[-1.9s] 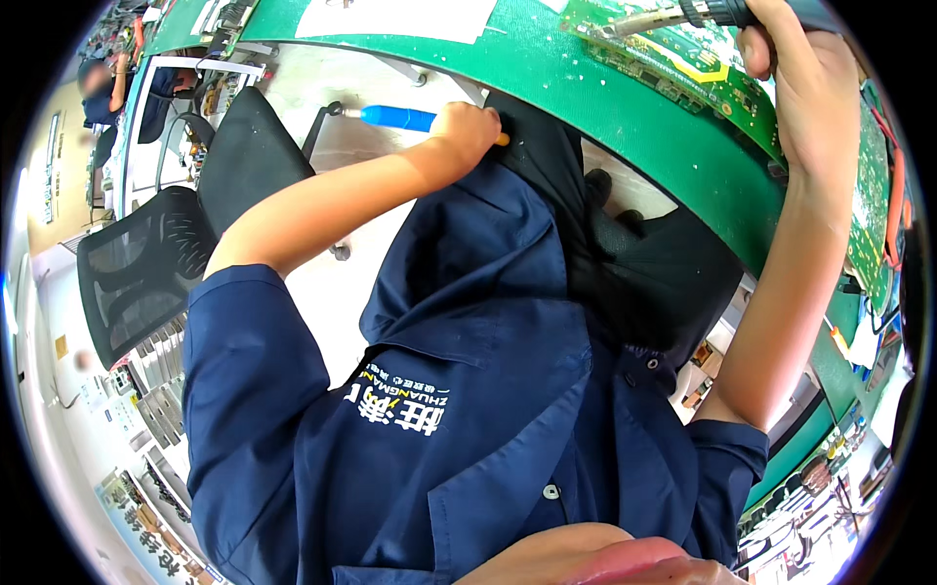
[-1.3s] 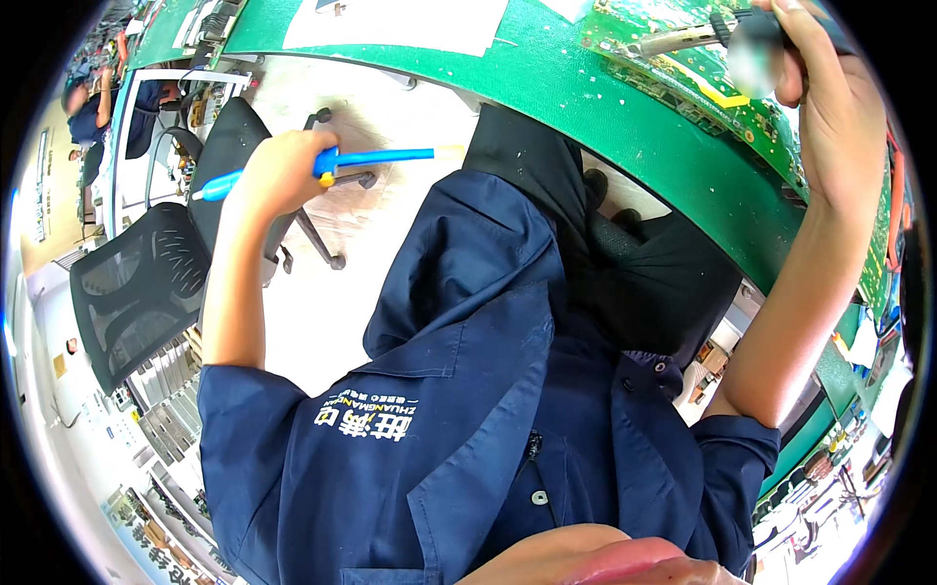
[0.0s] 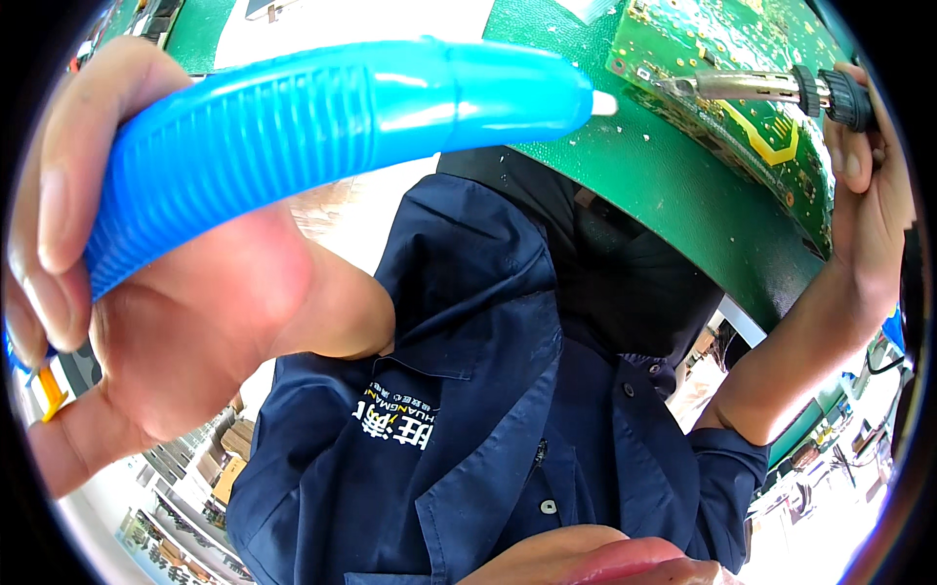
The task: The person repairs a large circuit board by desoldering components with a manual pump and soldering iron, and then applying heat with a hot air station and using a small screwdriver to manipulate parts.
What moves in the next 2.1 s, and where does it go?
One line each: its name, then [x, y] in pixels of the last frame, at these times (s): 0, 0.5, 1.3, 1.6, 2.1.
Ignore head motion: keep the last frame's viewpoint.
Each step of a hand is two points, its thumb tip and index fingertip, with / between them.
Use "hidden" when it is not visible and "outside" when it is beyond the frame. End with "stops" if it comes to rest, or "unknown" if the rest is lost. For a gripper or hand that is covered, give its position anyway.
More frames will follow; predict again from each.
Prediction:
blue desoldering pump: [220, 154] [274, 129] [434, 110] [473, 86] [490, 92]

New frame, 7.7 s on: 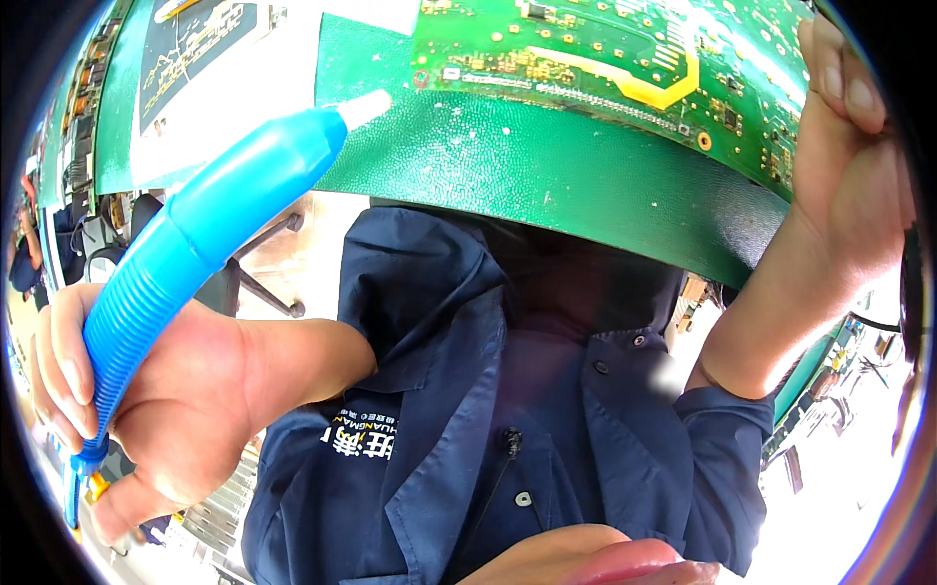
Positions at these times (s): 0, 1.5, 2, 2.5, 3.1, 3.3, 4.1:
blue desoldering pump: [154, 278] [130, 350] [135, 331] [135, 308] [143, 298] stops
black-handled soldering iron: hidden [812, 259] [804, 272] [791, 311] [778, 315] [777, 314] [777, 308]
left hand: [113, 546]/[86, 442] [142, 566]/[87, 467] [134, 557]/[89, 474] [126, 555]/[89, 471] [127, 555]/[89, 471] [127, 557]/[89, 473] [137, 571]/[91, 474]

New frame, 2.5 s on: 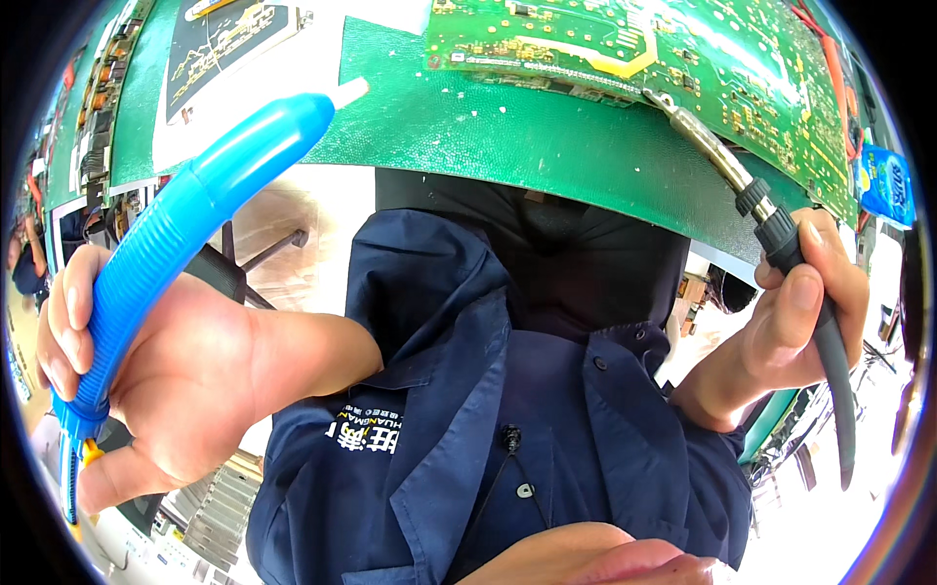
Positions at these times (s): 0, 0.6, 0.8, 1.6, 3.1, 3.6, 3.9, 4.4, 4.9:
black-handled soldering iron: [776, 237] [763, 244] [762, 243] [762, 240] [776, 270] [769, 263] [759, 250] [778, 269] [781, 269]
left hand: [98, 514]/[71, 408] [100, 518]/[71, 408] [101, 519]/[71, 409] [107, 532]/[72, 411] [87, 514]/[74, 414] [83, 506]/[73, 405] stops
right hand: [801, 274]/[812, 219] [779, 297]/[802, 235] [776, 298]/[800, 233] [770, 274]/[792, 224] [789, 335]/[796, 273] [781, 320]/[788, 264] [744, 307]/[789, 259] [792, 334]/[801, 276] [746, 333]/[807, 272]

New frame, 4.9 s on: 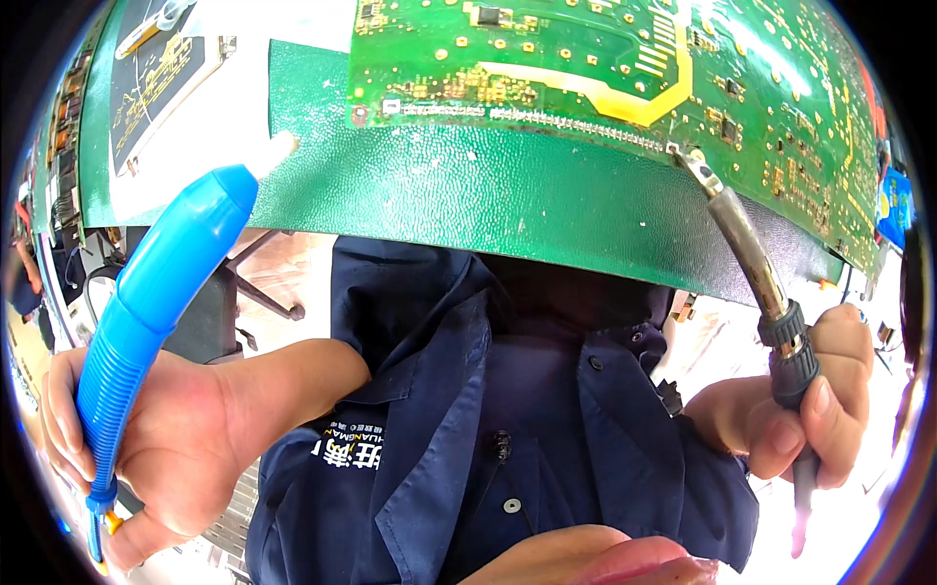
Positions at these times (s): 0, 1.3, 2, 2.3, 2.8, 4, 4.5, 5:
blue desoldering pump: [129, 333] [125, 329] hidden [54, 166] [529, 357] [417, 252] [174, 33] [170, 44]
black-handled soldering iron: [792, 366] [774, 347] [898, 304] hidden [848, 378] [854, 373] [806, 81] [744, 31]
large green circuit board: [717, 82] [717, 82] [717, 82] [717, 82] [717, 82] [717, 82] [717, 82] outside
right hand: [742, 409]/[816, 401] [765, 396]/[800, 356] unknown

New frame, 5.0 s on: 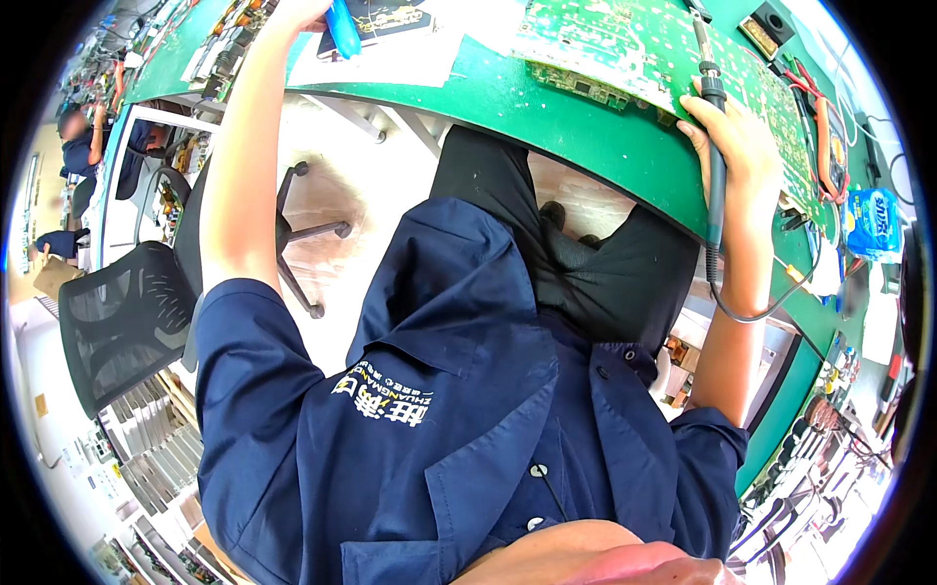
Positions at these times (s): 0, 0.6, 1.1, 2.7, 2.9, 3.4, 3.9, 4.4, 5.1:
blue desoldering pump: [340, 18] [324, 23] [320, 20] [313, 15] stops
black-handled soldering iron: [713, 95] [742, 74] [754, 40] [751, 45] [749, 44] [751, 47] [751, 15] outside outside
large green circuit board: [676, 66] [694, 43] [688, 12] outside outside outside outside outside outside
left hand: outside [316, 1]/[309, 1] outside [540, 17]/[535, 8] [540, 18]/[536, 9] [548, 23]/[540, 15] outside outside outside
right hand: [687, 124]/[690, 99] [715, 93]/[717, 73] [732, 63]/[730, 43] [728, 75]/[727, 53] [728, 76]/[727, 54] [730, 77]/[729, 58] [739, 42]/[736, 24] [728, 5]/outside [730, 3]/[733, 1]

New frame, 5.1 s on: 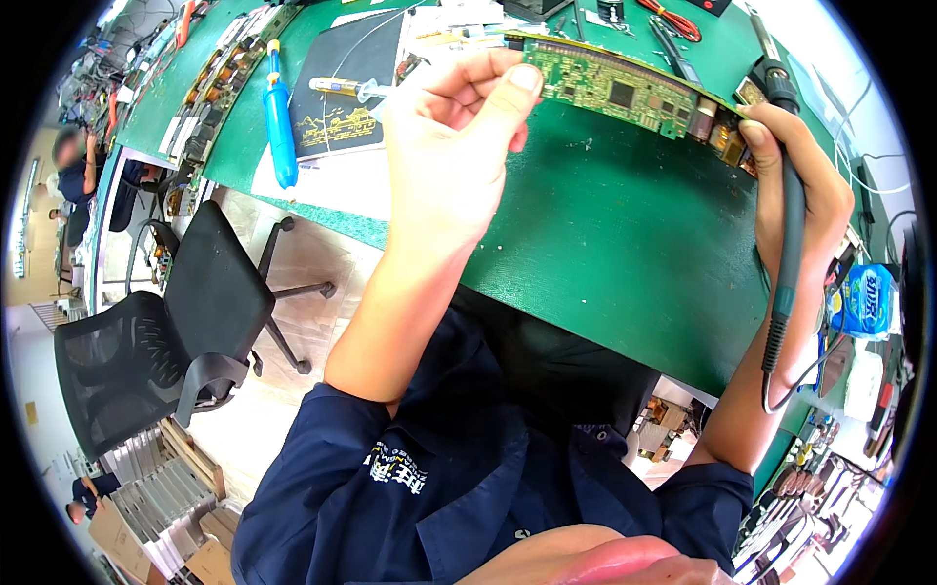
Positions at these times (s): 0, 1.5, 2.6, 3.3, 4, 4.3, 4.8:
black-handled soldering iron: [782, 97] [773, 122] [770, 134] [752, 166] [704, 190] [674, 191] [716, 217]
large green circuit board: [666, 82] [673, 109] [664, 106] [679, 135] [705, 159] [695, 161] [665, 171]
left hand: [533, 71]/[531, 60] [647, 168]/[671, 177] [646, 171]/[648, 182] [522, 154]/[477, 106] [468, 155]/[461, 130] [457, 157]/[445, 132] [460, 178]/[448, 143]
right hand: [747, 117]/[750, 111] [732, 148]/[743, 140] [728, 161]/[741, 149] [705, 190]/[725, 177] [673, 226]/[683, 221] [654, 232]/[660, 217] [670, 261]/[693, 242]

